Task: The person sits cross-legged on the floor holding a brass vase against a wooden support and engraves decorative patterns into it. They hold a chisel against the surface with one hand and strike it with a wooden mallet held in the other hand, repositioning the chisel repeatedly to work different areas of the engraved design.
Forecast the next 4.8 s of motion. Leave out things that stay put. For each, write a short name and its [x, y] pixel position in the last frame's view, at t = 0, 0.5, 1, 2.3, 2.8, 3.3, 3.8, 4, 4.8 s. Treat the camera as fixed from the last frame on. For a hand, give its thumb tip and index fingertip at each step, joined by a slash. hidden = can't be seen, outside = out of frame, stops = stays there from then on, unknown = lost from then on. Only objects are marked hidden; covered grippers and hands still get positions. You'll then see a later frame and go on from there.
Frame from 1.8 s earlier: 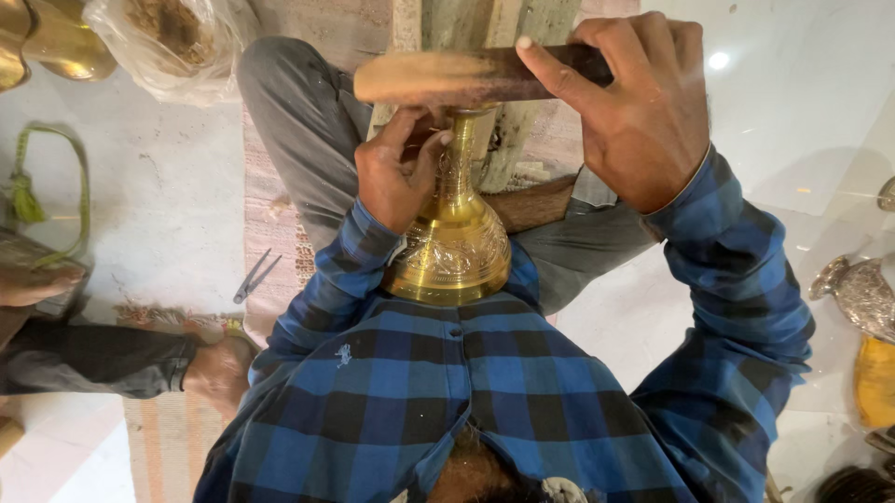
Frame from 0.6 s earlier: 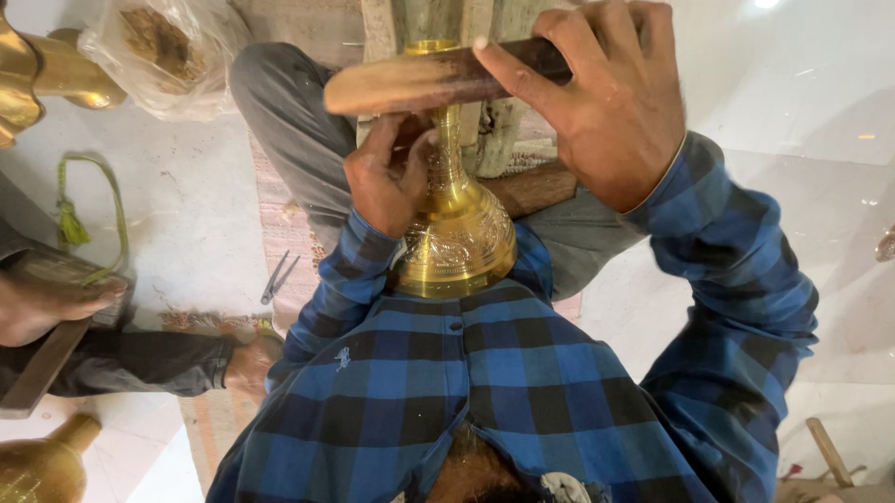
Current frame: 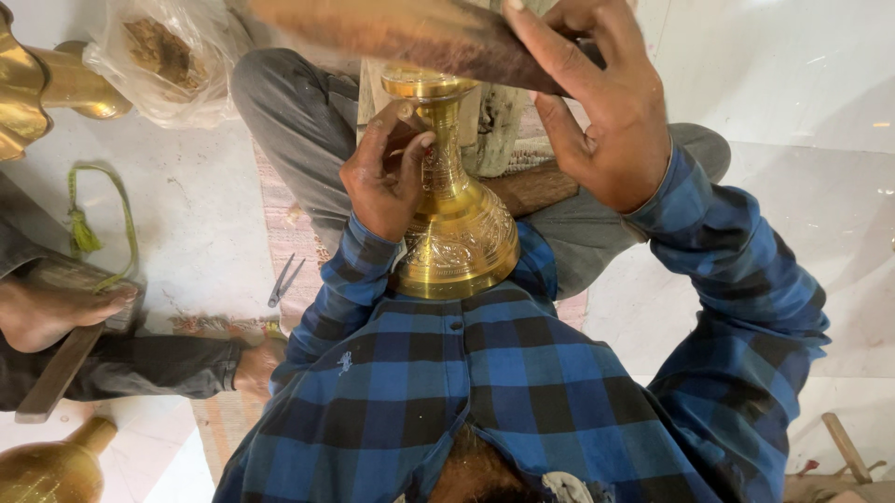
flat wooden mallet: [427, 35] [418, 61] [424, 64] [481, 48] [457, 103] [470, 107] [530, 57] [505, 86] [555, 79]
small engraving chisel: [411, 123] [414, 123] [417, 123] [425, 128] [426, 135] [428, 143] [429, 150] [433, 149] [436, 149]
left hand: [426, 135]/[407, 99] [424, 136]/[409, 101] [426, 139]/[412, 106] [436, 142]/[418, 110] [437, 146]/[430, 122] [440, 150]/[429, 125] [438, 158]/[429, 130] stops
right hand: [552, 87]/[520, 26] [550, 86]/[495, 49] [556, 89]/[499, 49] [557, 110]/[528, 59] [565, 97]/[525, 73] [566, 106]/[520, 72] [599, 108]/[611, 44] [593, 127]/[587, 79] [586, 132]/[599, 71]

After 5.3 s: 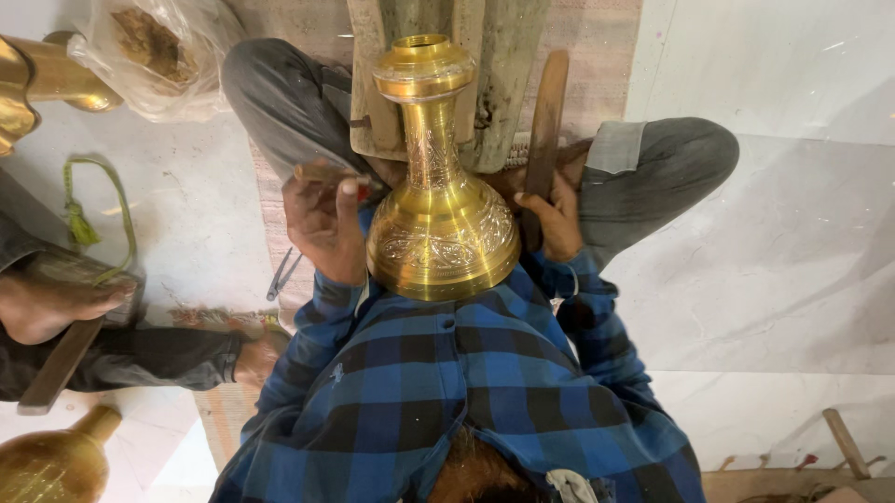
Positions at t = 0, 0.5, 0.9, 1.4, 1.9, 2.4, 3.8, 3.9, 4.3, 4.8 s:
flat wooden mallet: [544, 142] [556, 184] [573, 156] [540, 98] [541, 60] [530, 10] [597, 19] [509, 53] [596, 27] [599, 29]
small engraving chisel: [330, 176] [328, 152] [305, 137] [402, 104] [422, 86] [434, 81] [454, 92] [454, 97] stops
left hand: [346, 184]/[321, 164] [337, 131]/[314, 115] [316, 116]/[290, 101] [414, 114]/[402, 77] [428, 108]/[424, 56] [435, 102]/[429, 46] [445, 104]/[455, 53] [455, 110]/[459, 73] [441, 110]/[453, 66] [443, 114]/[455, 71]
right hand: [515, 189]/[518, 167] [535, 225]/[530, 210] [550, 204]/[555, 190] [565, 161]/[584, 102] [618, 110]/[599, 62] [630, 68]/[595, 10] [595, 88]/outside [614, 88]/[563, 41] [601, 99]/[616, 17] [594, 105]/[625, 24]

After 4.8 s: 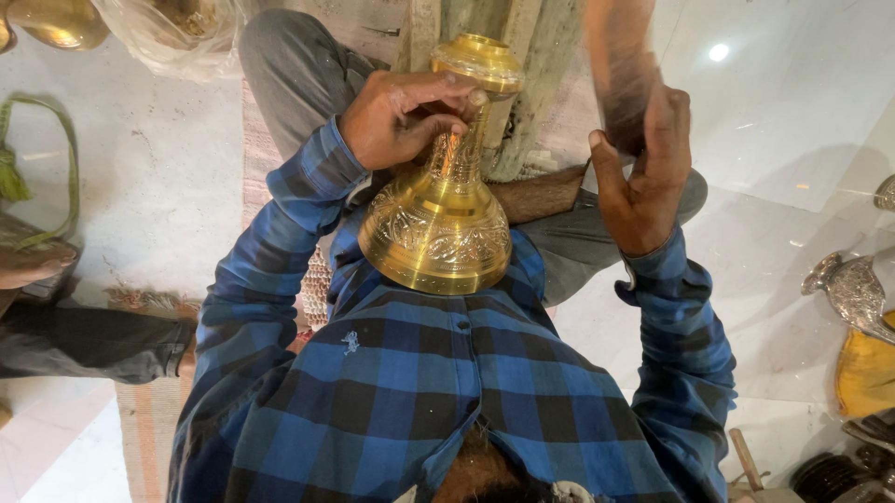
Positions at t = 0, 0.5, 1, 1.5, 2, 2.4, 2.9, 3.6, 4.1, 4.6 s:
flat wooden mallet: [621, 67] [613, 67] [575, 90] [532, 95] [555, 62] [552, 55] [524, 55] [601, 22] [602, 18] [589, 10]
small engraving chisel: [470, 110] [468, 114] [468, 118] [456, 116] [452, 85] [456, 85] [460, 102] [465, 88] stops
left hand: [458, 119]/[479, 80] [454, 121]/[486, 80] [452, 124]/[483, 87] [458, 113]/[470, 91] [459, 108]/[452, 49] [459, 108]/[458, 53] [468, 111]/[472, 78] [464, 103]/[457, 50] [471, 103]/[467, 57] [467, 111]/[466, 61]
right hand: [602, 133]/[649, 67] [598, 139]/[641, 79] [609, 151]/[628, 91] [606, 146]/[593, 100] [628, 113]/[611, 69] [660, 94]/[612, 48] [652, 77]/[589, 36] [631, 68]/[581, 1] [652, 56]/[594, 3] [649, 57]/[588, 7]

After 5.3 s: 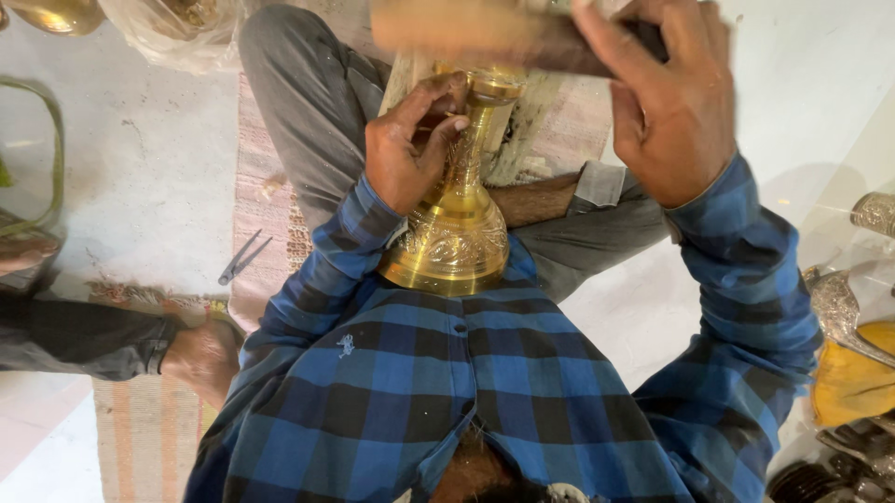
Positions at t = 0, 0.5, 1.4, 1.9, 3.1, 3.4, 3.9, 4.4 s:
flat wooden mallet: [515, 36] [512, 43] [513, 59] [541, 60] [532, 84] [543, 74] [548, 79] [542, 86]
small engraving chisel: [459, 101] [456, 103] [453, 114] [424, 109] [465, 112] [472, 98] [480, 89] [482, 97]
left hand: [460, 121]/[454, 76] [456, 123]/[448, 81] [456, 130]/[449, 96] [435, 116]/[423, 83] [463, 112]/[475, 78] [460, 110]/[473, 72] [469, 110]/[475, 76] [467, 114]/[485, 83]
right hand: [635, 75]/[582, 14] [625, 86]/[577, 22] [612, 103]/[581, 49] [607, 123]/[596, 68] [624, 128]/[598, 84] [605, 125]/[605, 77] [602, 133]/[604, 84] [589, 145]/[592, 99]

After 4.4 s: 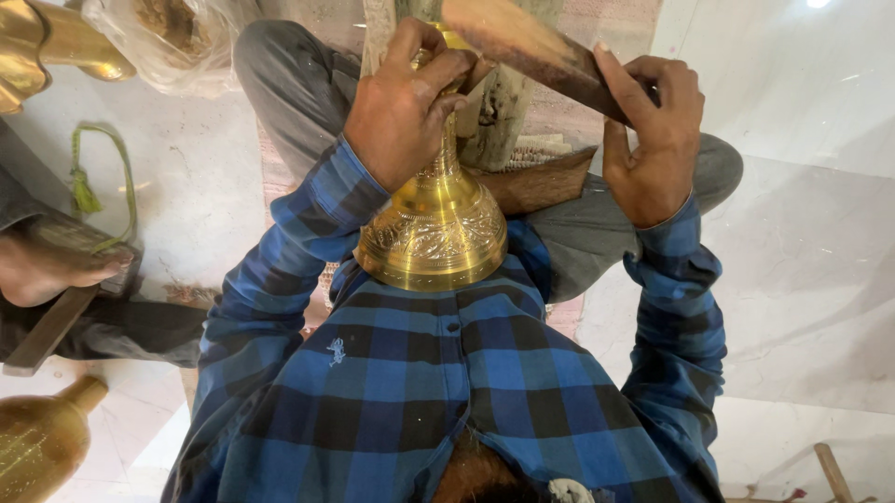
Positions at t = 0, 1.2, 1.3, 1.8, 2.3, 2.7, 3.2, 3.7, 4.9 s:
flat wooden mallet: [545, 56] [636, 61] [535, 76] [536, 78] [537, 87] [677, 65] [668, 78] [615, 88] [537, 105]
small engraving chisel: [471, 78] [479, 94] [472, 101] [476, 107] [478, 112] [483, 110] [479, 118] [480, 124] [462, 126]
left hand: [460, 99]/[470, 63] [463, 111]/[476, 77] [458, 119]/[477, 86] [467, 124]/[478, 93] [460, 121]/[483, 87] [468, 122]/[484, 91] [464, 127]/[482, 100] [458, 132]/[480, 110] [450, 131]/[472, 102]
right hand: [610, 114]/[601, 62] [594, 127]/[657, 61] [594, 131]/[587, 73] [597, 133]/[593, 80] [593, 151]/[587, 93] [604, 145]/[667, 90] [605, 161]/[680, 113] [592, 158]/[628, 113] [593, 174]/[578, 120]

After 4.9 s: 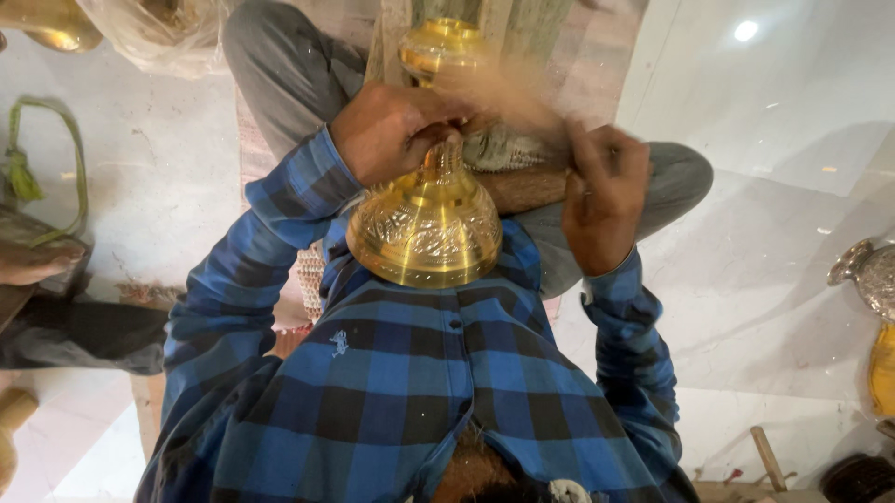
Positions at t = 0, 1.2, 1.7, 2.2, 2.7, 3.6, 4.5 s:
flat wooden mallet: [529, 109] [533, 128] [511, 128] [515, 99] [523, 160] [575, 95] [542, 45]
small engraving chisel: [459, 126] [455, 137] [448, 139] [393, 86] [319, 158] [423, 118] [450, 114]
left hand: [445, 130]/[470, 102] [438, 149]/[459, 122] [436, 142]/[454, 126] [417, 103]/[402, 74] [324, 144]/[320, 136] [423, 127]/[419, 82] [450, 134]/[452, 93]
right hand: [577, 178]/[570, 125] [574, 181]/[595, 130] [574, 192]/[568, 140] [544, 179]/[551, 114] [496, 199]/[489, 197] [553, 163]/[579, 134] [624, 106]/[609, 44]

